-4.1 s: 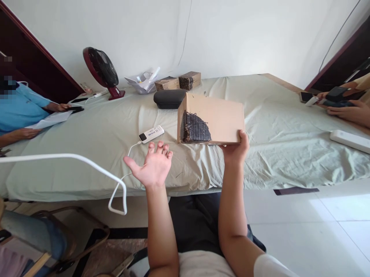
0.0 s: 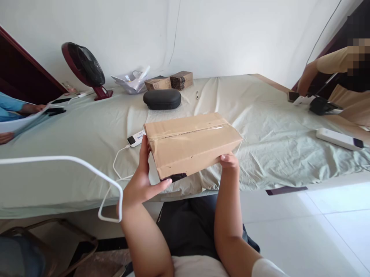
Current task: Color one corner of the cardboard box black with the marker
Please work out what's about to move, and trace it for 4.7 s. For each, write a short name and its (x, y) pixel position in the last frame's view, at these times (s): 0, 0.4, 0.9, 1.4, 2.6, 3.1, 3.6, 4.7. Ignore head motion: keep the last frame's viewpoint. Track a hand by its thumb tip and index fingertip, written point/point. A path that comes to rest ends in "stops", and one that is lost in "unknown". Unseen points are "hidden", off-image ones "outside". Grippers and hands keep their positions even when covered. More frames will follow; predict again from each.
large cardboard box with black corner: (191, 145) (184, 143) (179, 147) (168, 155) (166, 151) (175, 140) (182, 139) (183, 148)
left hand: (170, 178)/(143, 137) (169, 172)/(137, 134) (163, 172)/(130, 137) (151, 167)/(117, 136) (147, 187)/(111, 143) (155, 178)/(129, 149) (162, 174)/(146, 155) (178, 175)/(164, 141)
right hand: (218, 155)/(214, 144) (213, 154)/(205, 139) (208, 156)/(202, 139) (197, 159)/(191, 143) unknown

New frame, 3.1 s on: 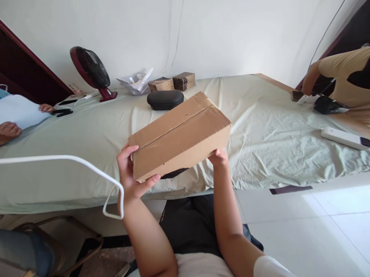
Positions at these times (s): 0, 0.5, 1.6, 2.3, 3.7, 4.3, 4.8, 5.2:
large cardboard box with black corner: (179, 138) (186, 138) (187, 146) (186, 146) (163, 150) (147, 146) (154, 146) (157, 145)
left hand: (160, 175)/(136, 147) (167, 171)/(152, 153) (183, 173)/(170, 139) (182, 173)/(169, 142) (145, 168)/(131, 146) (137, 160)/(114, 144) (146, 159)/(123, 142) (149, 156)/(129, 141)

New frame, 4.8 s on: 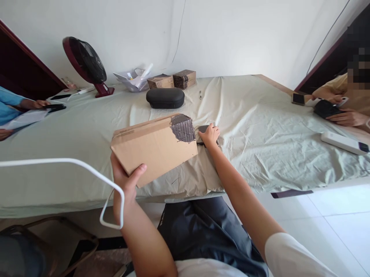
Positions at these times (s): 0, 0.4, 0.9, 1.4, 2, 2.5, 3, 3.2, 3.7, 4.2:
large cardboard box with black corner: (155, 148) (158, 147) (162, 144) (163, 142) (161, 141) (158, 139) (155, 132) (163, 130) (176, 137) (175, 142)
left hand: (147, 163)/(122, 143) (150, 159)/(129, 143) (156, 157)/(134, 140) (156, 157)/(135, 140) (153, 156)/(134, 142) (146, 155)/(135, 144) (144, 154)/(138, 142) (152, 154)/(144, 141) (162, 165)/(141, 139) (172, 179)/(169, 158)
right hand: (200, 132)/(210, 127) (200, 130)/(210, 124) (199, 129)/(210, 121) (199, 130)/(209, 124) (199, 130)/(210, 126) (200, 131)/(211, 125) (184, 144)/(181, 126) (185, 153)/(177, 130) (194, 152)/(187, 130) unknown

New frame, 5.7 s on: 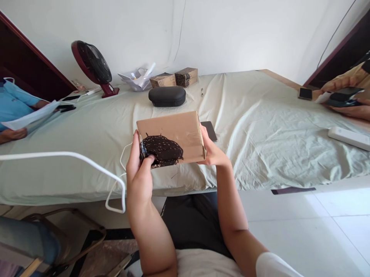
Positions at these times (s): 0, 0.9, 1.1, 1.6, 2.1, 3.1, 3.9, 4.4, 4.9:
large cardboard box with black corner: (171, 139) (166, 141) (165, 141) (161, 144) (165, 142) (164, 142) (159, 145) (160, 144) (165, 145)
left hand: (153, 155)/(137, 131) (147, 153)/(134, 131) (147, 154)/(134, 131) (141, 154)/(131, 133) (148, 154)/(133, 132) (149, 153)/(134, 133) (142, 154)/(129, 135) (142, 155)/(130, 133) (162, 163)/(131, 130)
right hand: (193, 163)/(192, 120) (190, 165)/(186, 124) (189, 165)/(186, 124) (186, 167)/(183, 125) (189, 167)/(187, 123) (189, 166)/(186, 124) (185, 168)/(181, 127) (186, 167)/(183, 126) (192, 161)/(185, 129)

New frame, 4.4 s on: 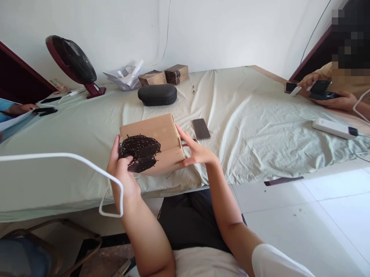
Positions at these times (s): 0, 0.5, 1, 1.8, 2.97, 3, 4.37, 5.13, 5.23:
large cardboard box with black corner: (152, 145) (157, 145) (144, 151) (144, 151) (160, 146) (160, 146) (158, 158) (138, 146) (135, 144)
black marker pen: hidden hidden (185, 142) (189, 143) (213, 141) (213, 141) (203, 163) (203, 144) (202, 145)
black marker cap: hidden hidden (178, 141) (184, 138) hidden hidden hidden (186, 143) (186, 143)
left hand: (133, 157)/(118, 135) (154, 164)/(118, 131) (142, 163)/(102, 137) (143, 163)/(103, 136) (166, 165)/(125, 131) (166, 166)/(125, 131) (177, 165)/(179, 138) unknown
right hand: (180, 166)/(175, 124) (186, 160)/(177, 127) (185, 145)/(182, 139) (187, 141)/(187, 147) (214, 130)/(207, 137) (216, 130)/(206, 135) (185, 146)/(187, 158) (198, 134)/(199, 131) (197, 142)/(198, 137)

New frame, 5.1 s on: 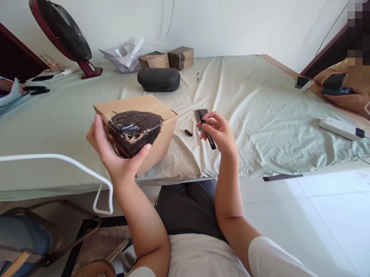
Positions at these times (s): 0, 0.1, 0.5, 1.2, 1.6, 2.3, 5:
large cardboard box with black corner: (137, 132) (133, 129) (133, 127) (130, 129) (134, 132) (134, 131) (152, 130)
black marker pen: (208, 134) (205, 136) (198, 139) (191, 136) (190, 134) (191, 132) (185, 126)
black marker cap: (188, 132) (188, 132) (188, 132) (183, 129) (181, 128) (191, 124) (184, 119)
dark smartphone: (202, 117) (202, 117) (202, 117) (202, 117) (202, 117) (202, 117) (200, 126)
right hand: (203, 124)/(203, 120) (199, 133)/(201, 127) (198, 141)/(196, 139) (191, 136)/(190, 135) (185, 133)/(187, 130) (192, 115)/(188, 128) (209, 114)/(200, 125)

